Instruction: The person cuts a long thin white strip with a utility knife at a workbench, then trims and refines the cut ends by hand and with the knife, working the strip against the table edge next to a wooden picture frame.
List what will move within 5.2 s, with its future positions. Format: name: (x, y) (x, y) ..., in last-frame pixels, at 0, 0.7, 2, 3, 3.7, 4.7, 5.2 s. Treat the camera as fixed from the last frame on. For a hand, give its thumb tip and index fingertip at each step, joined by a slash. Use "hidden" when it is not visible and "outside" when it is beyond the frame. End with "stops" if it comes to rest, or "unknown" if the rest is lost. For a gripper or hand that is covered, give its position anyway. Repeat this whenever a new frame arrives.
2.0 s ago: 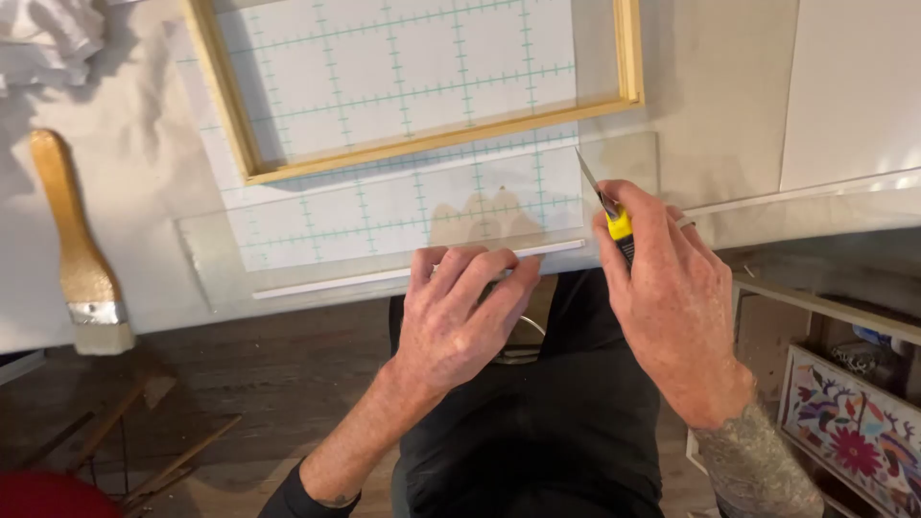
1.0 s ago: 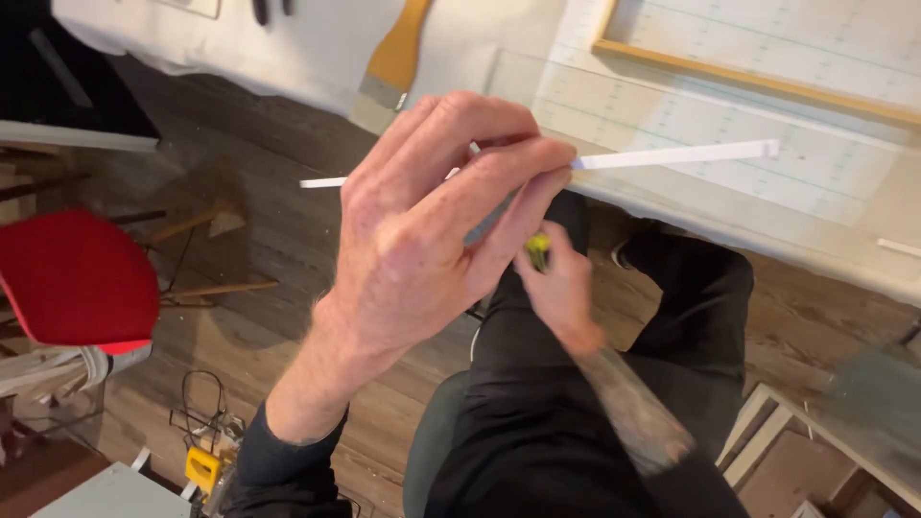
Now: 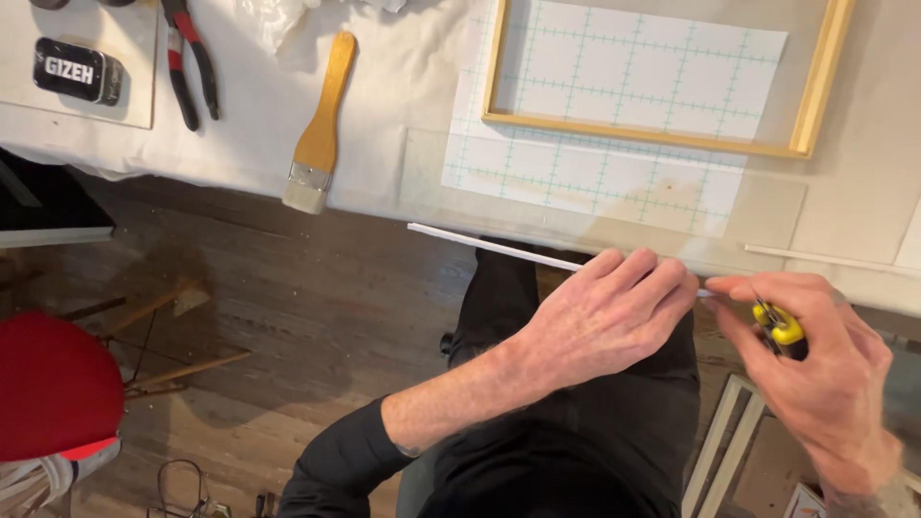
yellow and black utility knife: (779, 327) (881, 371) outside outside outside (907, 103) (886, 113)
thin white strip: (564, 265) (626, 325) (524, 372) (668, 265) (679, 142) (683, 85) (643, 85)
left hand: (660, 303)/(675, 283) (265, 345)/(267, 320) (482, 385)/(470, 388) (441, 289)/(439, 254) (551, 273)/(523, 231) (672, 116)/(703, 63) (742, 120)/(756, 104)
right hand: (714, 302)/(749, 283) (800, 377)/(820, 345) outside/(920, 377) outside (917, 125)/outside (843, 108)/(860, 80) (835, 119)/(855, 84)

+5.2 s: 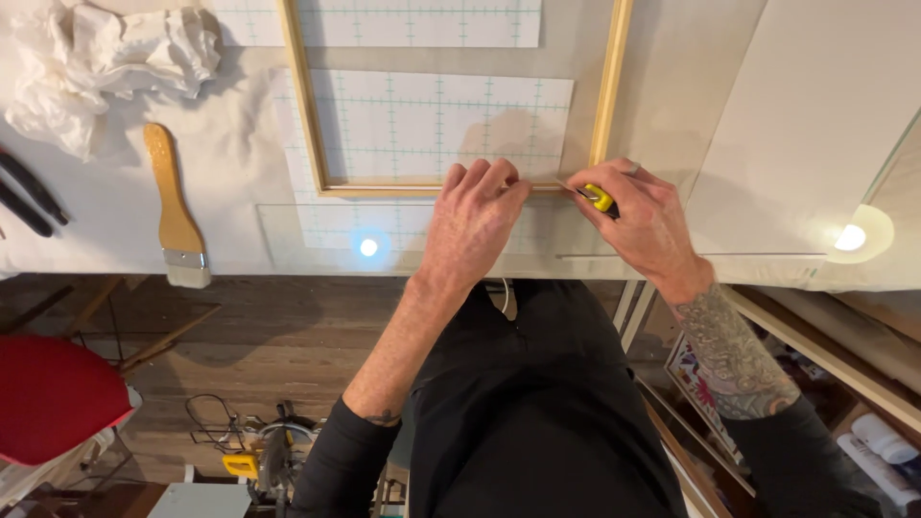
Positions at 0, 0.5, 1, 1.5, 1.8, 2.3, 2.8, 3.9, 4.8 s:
yellow and black utility knife: (599, 200) (635, 193) (631, 192) (653, 212) (689, 291) (585, 336) (556, 349) (539, 310) (553, 313)
thin white strip: (439, 187) (453, 187) (452, 187) (472, 185) (479, 265) (441, 272) (437, 282) (442, 273) (454, 272)
left hand: (516, 203)/(521, 193) (520, 198)/(519, 191) (528, 193)/(525, 187) (544, 205)/(566, 182) (564, 277)/(590, 253) (503, 286)/(530, 271) (507, 290)/(528, 279) (518, 291)/(535, 272) (524, 286)/(539, 271)
right hand: (574, 198)/(577, 182) (601, 197)/(620, 178) (596, 193)/(612, 175) (616, 200)/(631, 188) (631, 267)/(658, 258) (570, 337)/(589, 304) (543, 352)/(565, 319) (532, 326)/(543, 290) (536, 334)/(546, 293)

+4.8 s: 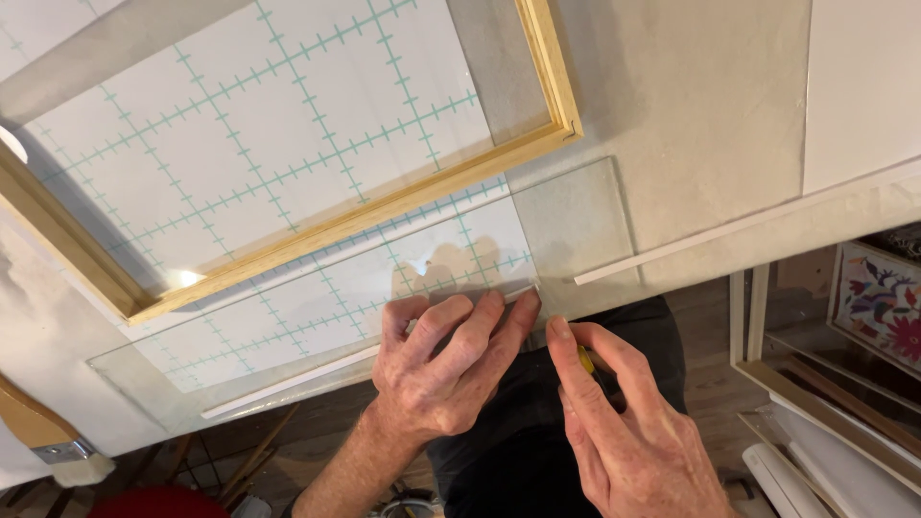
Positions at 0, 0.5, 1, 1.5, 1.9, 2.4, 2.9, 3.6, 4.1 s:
yellow and black utility knife: (584, 358) (586, 356) (594, 369) (655, 431) (766, 488) (790, 356) (729, 240) (718, 203) (690, 195)
thin white strip: (371, 353) (369, 347) (368, 347) (348, 424) (349, 476) (327, 391) (325, 325) (317, 303) (316, 294)
left hand: (514, 328)/(526, 298) (512, 330)/(527, 293) (507, 322)/(526, 290) (497, 411)/(508, 384) (511, 479)/(498, 443) (404, 433)/(392, 404) (391, 369)/(371, 325) (385, 326)/(371, 287) (384, 334)/(372, 280)
right hand: (568, 400)/(557, 329) (565, 395)/(556, 327) (579, 409)/(570, 340) (611, 393)/(611, 347) (645, 414)/(644, 398) (634, 338)/(642, 270) (609, 249)/(630, 201) (594, 215)/(608, 165) (593, 201)/(591, 132)

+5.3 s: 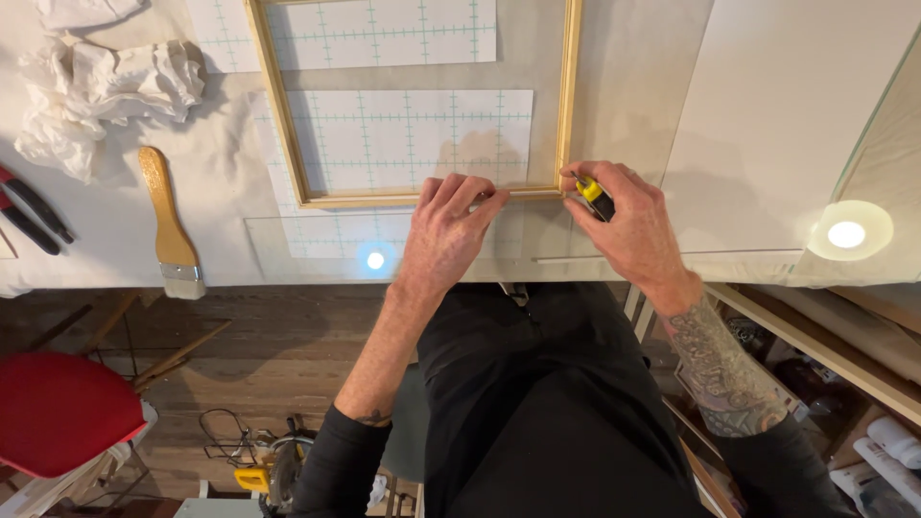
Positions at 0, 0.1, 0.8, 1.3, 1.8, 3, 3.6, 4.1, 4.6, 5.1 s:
yellow and black utility knife: (591, 193) (581, 194) (571, 197) (559, 199) (558, 199) (479, 82) (394, 13) (569, 212) (482, 268) (470, 256)
thin white strip: (429, 196) (428, 194) (422, 188) (422, 194) (422, 197) (413, 209) (411, 214) (435, 112) outside outside
wooden picture frame: (423, 95) (423, 95) (423, 95) (423, 95) (423, 95) (423, 95) (427, 110) (463, 64) (473, 94) (458, 91)
left hand: (489, 209)/(503, 193) (489, 209)/(503, 192) (487, 214)/(499, 182) (487, 215)/(491, 187) (384, 218)/(379, 200) (418, 254)/(405, 221) (444, 227)/(415, 204) (370, 87)/(324, 36) (443, 22)/outside (443, 19)/outside
right hand: (565, 201)/(567, 169) (560, 199)/(564, 172) (557, 201)/(554, 175) (548, 206)/(542, 179) (534, 201)/(546, 183) (470, 97)/(460, 62) (391, 45)/outside (510, 197)/(542, 138) (448, 239)/(490, 197) (430, 229)/(466, 190)

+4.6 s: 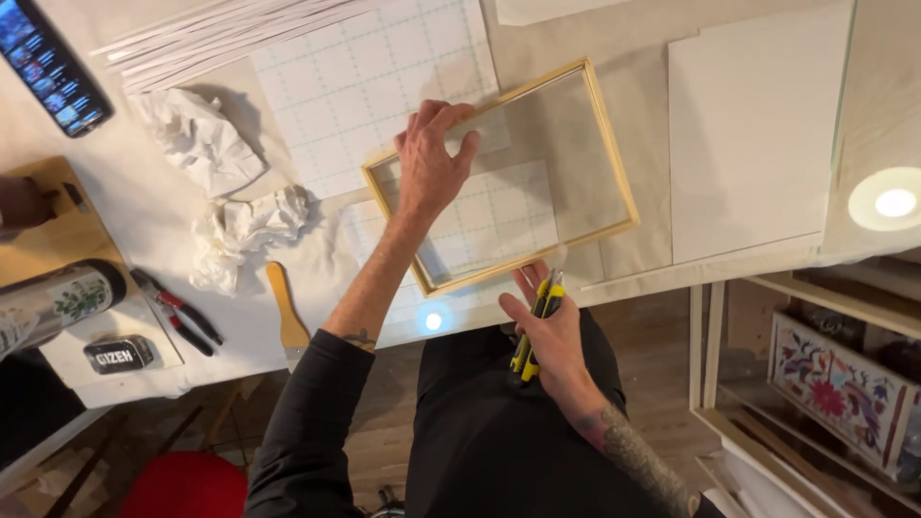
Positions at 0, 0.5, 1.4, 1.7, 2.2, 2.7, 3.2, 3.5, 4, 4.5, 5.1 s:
yellow and black utility knife: (540, 319) (527, 311) (785, 307) (757, 302) (759, 317) (726, 385) (709, 332) (691, 294) (646, 271) (635, 270) (637, 272)
thin white strip: (486, 109) (481, 113) (508, 141) (508, 141) (508, 141) (508, 141) (508, 141) (508, 141) (508, 141) (508, 141) hidden
thin white strip: (705, 260) (705, 260) (691, 289) (688, 280) (672, 287) (636, 332) (603, 301) (576, 268) (536, 261) (533, 260) (526, 263)
wooden picture frame: (504, 180) (491, 180) (495, 199) stops
left hand: (474, 138)/(471, 111) (472, 136)/(471, 106) (648, 296)/(653, 287) (655, 295)/(662, 282) (635, 322)/(637, 298) (588, 384)/(586, 365) (561, 347)/(559, 325) (532, 310)/(536, 288) (508, 289)/(508, 271) stops
right hand: (507, 301)/(534, 259) (491, 295)/(513, 256) (746, 300)/(754, 294) (749, 301)/(746, 280) (730, 309)/(718, 297) (682, 350)/(676, 342) (668, 320)/(667, 307) (655, 282)/(656, 275) (623, 257)/(621, 254) (612, 258)/(608, 252) (617, 267)/(608, 253)

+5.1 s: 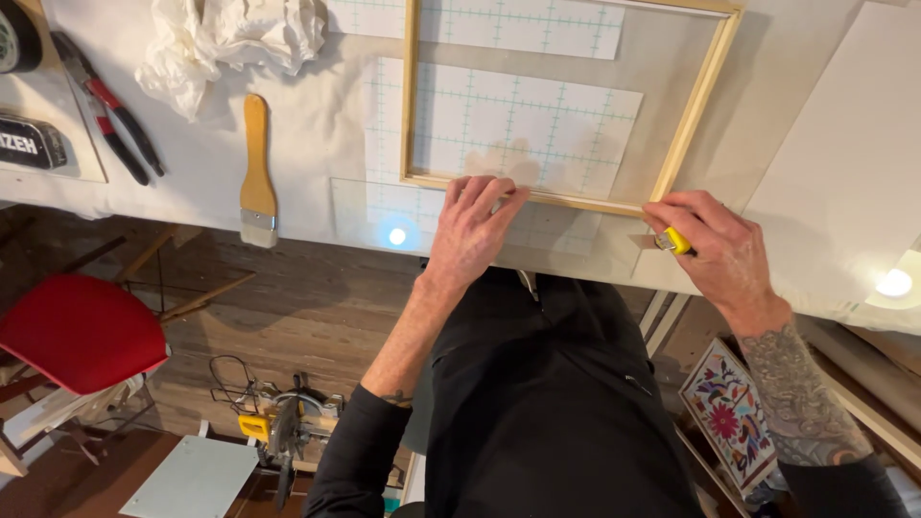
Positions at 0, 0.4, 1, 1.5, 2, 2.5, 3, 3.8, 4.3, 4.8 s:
yellow and black utility knife: (673, 240) (693, 232) (679, 231) (675, 235) (682, 232) (670, 222) (720, 231) (740, 247) (712, 332) (723, 369)
left hand: (510, 214)/(524, 188) (511, 209)/(521, 189) (490, 208)/(496, 188) (451, 200)/(450, 186) (597, 219)/(613, 201) (614, 214)/(622, 202) (620, 215)/(626, 207) (614, 212)/(629, 204) (617, 217)/(637, 208) (620, 218)/(640, 208)
right hand: (652, 228)/(651, 207) (668, 231)/(664, 209) (658, 229)/(651, 208) (655, 230)/(651, 211) (663, 229)/(661, 208) (652, 221)/(653, 203) (679, 227)/(691, 204) (706, 246)/(728, 207) (711, 314)/(738, 285) (752, 356)/(734, 306)

